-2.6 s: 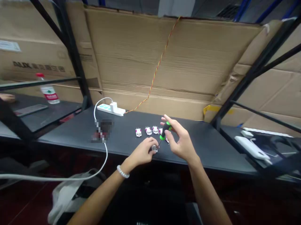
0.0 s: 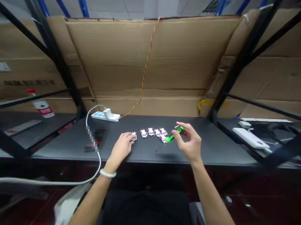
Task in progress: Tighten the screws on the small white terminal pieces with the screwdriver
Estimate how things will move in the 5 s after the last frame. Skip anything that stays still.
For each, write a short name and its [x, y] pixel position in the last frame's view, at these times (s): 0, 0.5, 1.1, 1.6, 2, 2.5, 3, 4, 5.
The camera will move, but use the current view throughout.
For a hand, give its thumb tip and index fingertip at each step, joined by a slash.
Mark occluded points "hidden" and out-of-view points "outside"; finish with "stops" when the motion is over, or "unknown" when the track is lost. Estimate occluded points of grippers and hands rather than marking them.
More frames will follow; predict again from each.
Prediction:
green and black screwdriver: [174, 136] [183, 133] [198, 131] [198, 132] [199, 132] [203, 132] [207, 132] [208, 132] [185, 136]
small white terminal piece: [164, 139] [164, 139] [157, 140] [157, 149] [152, 150] stops
left hand: [132, 141]/[137, 137] [143, 143]/[145, 135] [159, 150]/[161, 145] [157, 159]/[163, 154] [151, 155]/[156, 153] [164, 140]/[167, 142] [165, 138]/[168, 140] [163, 138]/[167, 141] [165, 136]/[169, 138]
right hand: [173, 131]/[175, 124] [183, 128]/[186, 121] [201, 124]/[207, 119] [200, 125]/[205, 119] [201, 126]/[206, 119] [205, 126]/[211, 119] [210, 125]/[215, 119] [210, 125]/[216, 119] [176, 136]/[174, 135]

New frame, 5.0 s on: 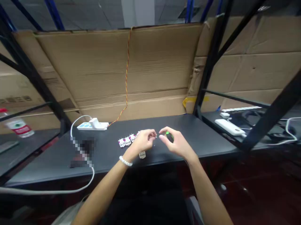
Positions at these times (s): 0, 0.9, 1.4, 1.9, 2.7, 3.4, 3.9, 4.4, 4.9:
green and black screwdriver: [168, 135] [154, 152] [150, 154] [156, 146] [158, 147] [162, 142] [162, 145] [163, 141] [164, 142]
tiny metal screw: [155, 137] [142, 146] [139, 149] hidden hidden hidden hidden hidden hidden
left hand: [153, 138]/[156, 139] [143, 145]/[143, 147] [135, 153]/[141, 153] [142, 154]/[143, 156] stops
right hand: [161, 136]/[159, 136] [147, 150]/[143, 151] [141, 155]/[139, 156] [148, 146]/[145, 145] [149, 146]/[146, 143] [157, 144]/[150, 137] [158, 145]/[150, 135] [162, 137]/[158, 126] [162, 137]/[158, 127]

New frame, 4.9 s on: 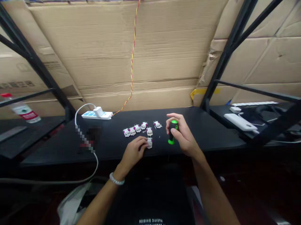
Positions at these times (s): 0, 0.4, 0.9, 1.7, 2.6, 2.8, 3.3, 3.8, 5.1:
green and black screwdriver: [173, 133] [173, 133] [165, 126] [160, 128] [149, 126] stops
right hand: [171, 128]/[167, 117] [171, 128]/[167, 117] [163, 124]/[166, 114] [157, 128]/[161, 115] [143, 127]/[144, 113] [144, 124]/[143, 113] [146, 123]/[139, 114] [145, 124]/[139, 114] [148, 127]/[141, 114]

